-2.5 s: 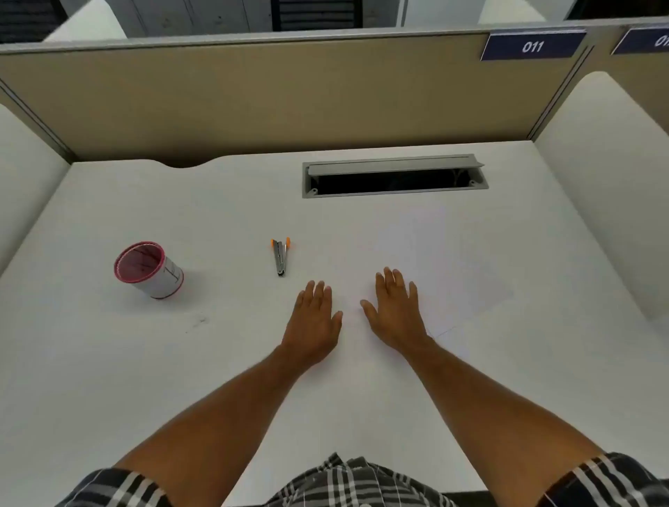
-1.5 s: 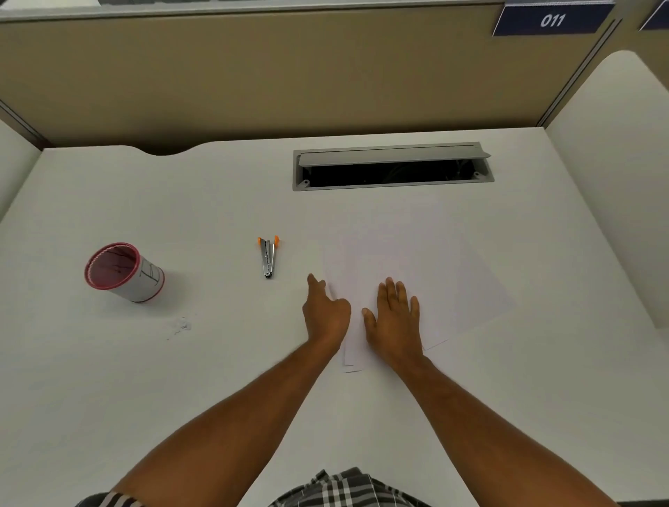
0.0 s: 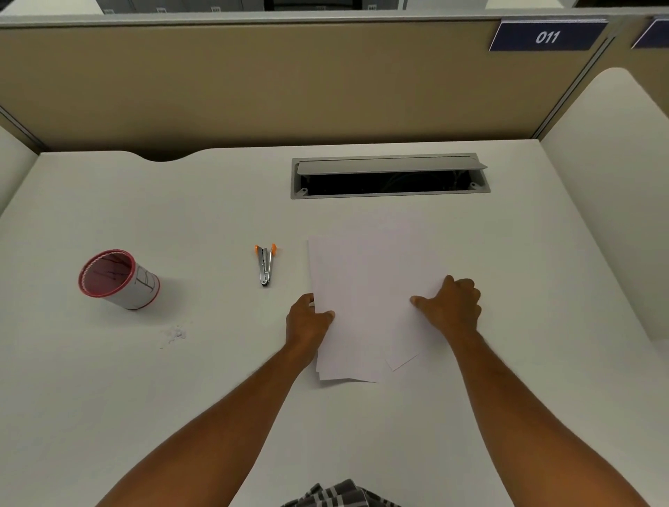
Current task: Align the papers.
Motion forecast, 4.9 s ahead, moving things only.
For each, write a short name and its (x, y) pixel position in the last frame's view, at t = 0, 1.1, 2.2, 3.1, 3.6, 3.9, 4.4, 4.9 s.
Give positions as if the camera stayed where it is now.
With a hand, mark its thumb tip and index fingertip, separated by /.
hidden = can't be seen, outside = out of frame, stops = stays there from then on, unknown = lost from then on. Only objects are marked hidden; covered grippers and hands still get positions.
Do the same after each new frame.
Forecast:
stack of white papers: (376, 301) (369, 300) (367, 299) (378, 300) (366, 303) (366, 302) (353, 254) (346, 275)
left hand: (332, 312)/(323, 298) (329, 313)/(324, 302) (328, 313)/(321, 302) (314, 316)/(321, 301) (325, 311)/(322, 297) (322, 317)/(324, 296) (311, 274)/(302, 247) (307, 279)/(278, 254)
right hand: (414, 298)/(445, 292) (422, 300)/(430, 293) (414, 306)/(432, 302) (435, 325)/(439, 324) (405, 321)/(413, 327) (413, 295)/(427, 294) (398, 264)/(397, 249) (379, 279)/(385, 259)

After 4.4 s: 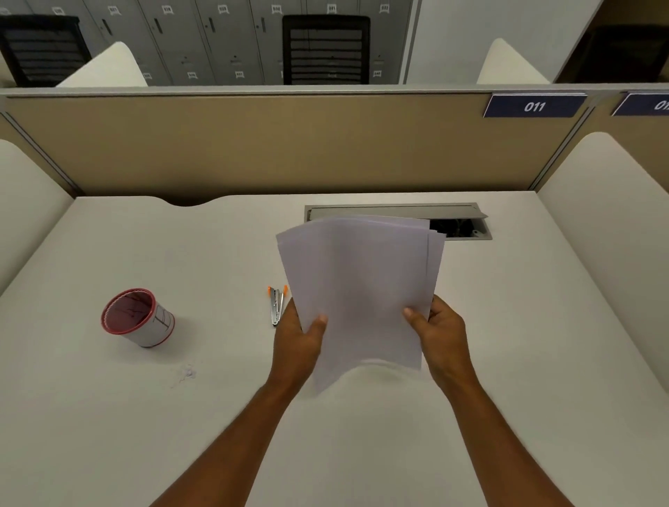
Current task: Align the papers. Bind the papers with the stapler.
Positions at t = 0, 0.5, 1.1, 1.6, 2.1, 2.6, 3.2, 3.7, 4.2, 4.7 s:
stack of white papers: (363, 298) (356, 318) (357, 304) (357, 305) (350, 312) (324, 359) (271, 385) (264, 394) (261, 390) (268, 388)
metal stapler with orange tips: (277, 305) (277, 305) (277, 305) (277, 305) (277, 305) (277, 305) (277, 305) (265, 295) (278, 286) (320, 280)
left hand: (323, 317)/(315, 291) (318, 322)/(292, 297) (318, 314)/(305, 299) (314, 315)/(307, 306) (316, 319)/(312, 312) (278, 333)/(282, 324) (230, 359)/(234, 351) (230, 361)/(237, 357) (231, 354)/(238, 349) (248, 342)/(255, 340)
right hand: (406, 308)/(405, 294) (388, 323)/(393, 303) (384, 316)/(388, 302) (384, 315)/(387, 302) (387, 311)/(387, 301) (360, 341)/(359, 334) (325, 295)/(323, 310) (265, 295)/(284, 299) (283, 285)/(291, 288) (319, 268)/(317, 266)

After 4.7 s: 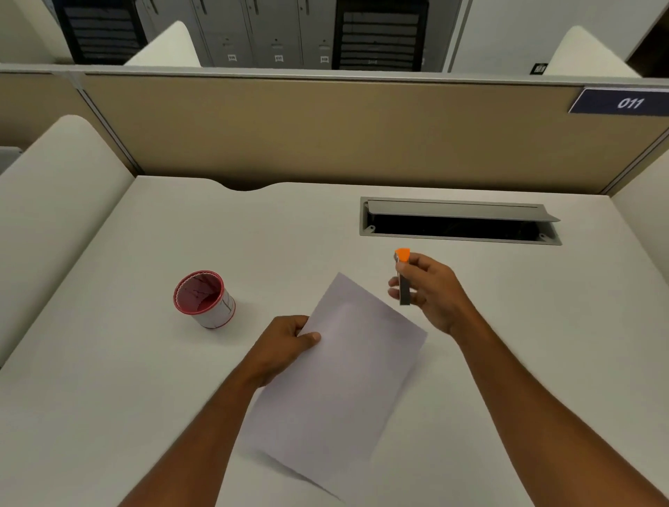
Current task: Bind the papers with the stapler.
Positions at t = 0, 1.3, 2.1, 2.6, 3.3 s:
stack of white papers: (338, 382) (373, 386) (369, 381) (369, 379) (371, 364)
metal stapler with orange tips: (403, 277) (487, 322) stops
left hand: (318, 334)/(324, 332) (381, 331)/(387, 336) (382, 325)/(388, 330) stops
right hand: (398, 264)/(392, 262) (464, 330)/(452, 306) (463, 327)/(452, 306) (463, 325)/(452, 305) (461, 325)/(452, 311)

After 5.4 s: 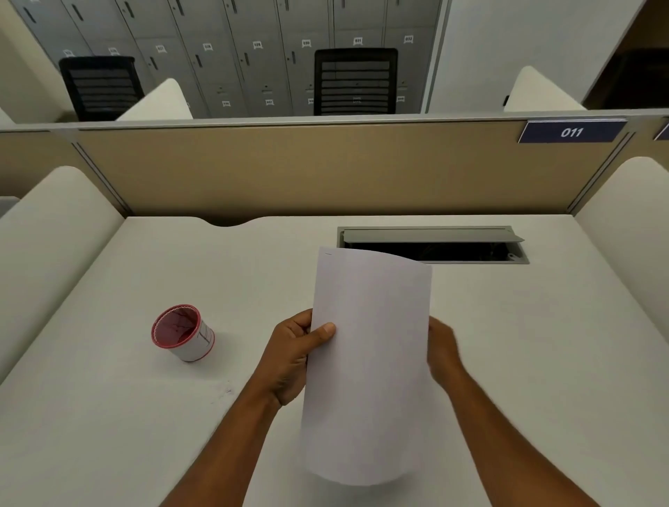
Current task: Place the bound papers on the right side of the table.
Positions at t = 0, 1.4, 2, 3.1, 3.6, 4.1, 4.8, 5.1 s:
stack of white papers: (368, 364) (389, 395) (407, 426) (409, 381) (398, 349) (397, 368) (405, 356) (442, 358)
left hand: (335, 324)/(340, 310) (417, 294)/(410, 247) (401, 295)/(401, 257) (375, 329)/(378, 309) (345, 321)/(354, 308) (347, 368)/(354, 358) (361, 362)/(364, 351) (388, 353)/(391, 336)
right hand: (412, 327)/(404, 328) (424, 327)/(407, 327) (419, 333)/(408, 330) (408, 328)/(390, 302) (457, 343)/(450, 329) (439, 383)/(436, 371) (456, 384)/(450, 379) (499, 374)/(491, 367)

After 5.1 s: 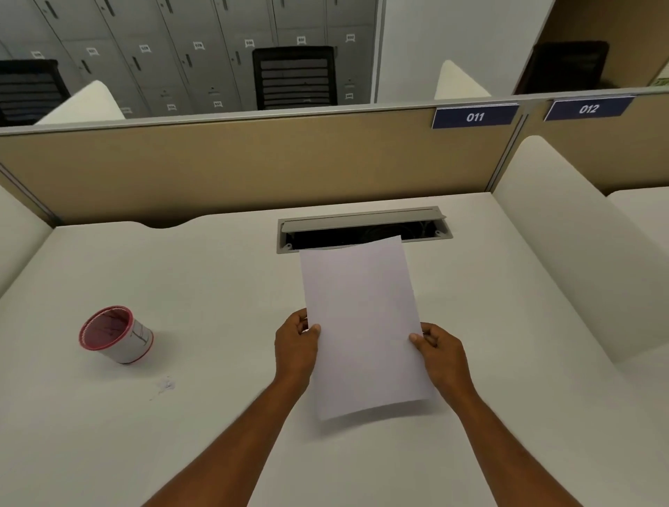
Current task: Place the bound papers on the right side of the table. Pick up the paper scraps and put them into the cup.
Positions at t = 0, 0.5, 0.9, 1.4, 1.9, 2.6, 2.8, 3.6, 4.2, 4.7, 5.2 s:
stack of white papers: (364, 326) (429, 313) (468, 300) (489, 300) (494, 298) (491, 292) (491, 292) (491, 292) (491, 292) hidden hidden
left hand: (315, 328)/(316, 311) (379, 311)/(389, 299) (419, 290)/(423, 283) (440, 286)/(440, 284) (455, 293)/(457, 292) (460, 299)/(448, 280) (441, 317)/(440, 296) (288, 387)/(292, 362) (166, 398)/(163, 379) (131, 361)/(87, 351) (139, 344)/(103, 326)
right hand: (414, 334)/(408, 329) (480, 305)/(480, 301) (519, 288)/(517, 287) (537, 289)/(536, 290) (552, 299)/(542, 299) (504, 309)/(510, 299) (493, 310)/(498, 301) (328, 370)/(321, 360) (237, 385)/(231, 374) (185, 383)/(187, 366) (166, 384)/(164, 381)

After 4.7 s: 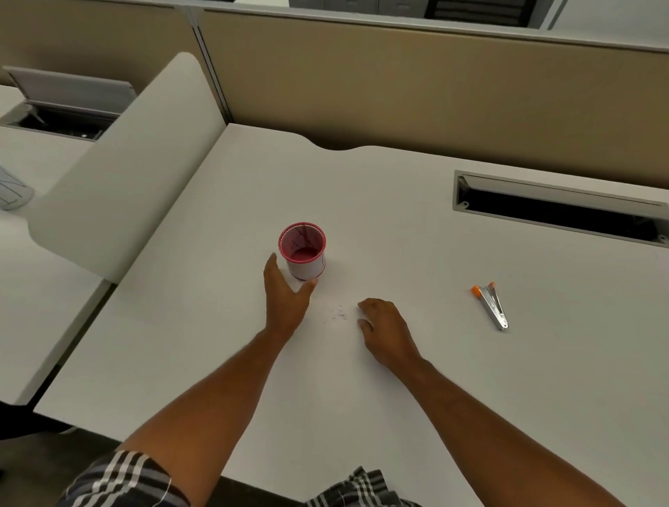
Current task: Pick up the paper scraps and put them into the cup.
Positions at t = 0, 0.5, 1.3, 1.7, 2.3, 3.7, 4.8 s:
red-rimmed cup with white label: (303, 251) (303, 250) (305, 267) stops
small paper scraps: (340, 313) (338, 314) (336, 317) (338, 313) (318, 254) (335, 319) (337, 304)
left hand: (315, 281)/(275, 258) (325, 267)/(292, 239) (324, 283)/(294, 257) (323, 284)/(293, 255) (322, 283)/(294, 253) (300, 317)/(284, 297) (299, 316)/(284, 297)
right hand: (363, 319)/(361, 302) (343, 313)/(338, 308) (346, 313)/(341, 313) (350, 307)/(344, 312) (321, 249)/(315, 250) (349, 319)/(336, 313) (340, 304)/(335, 300)

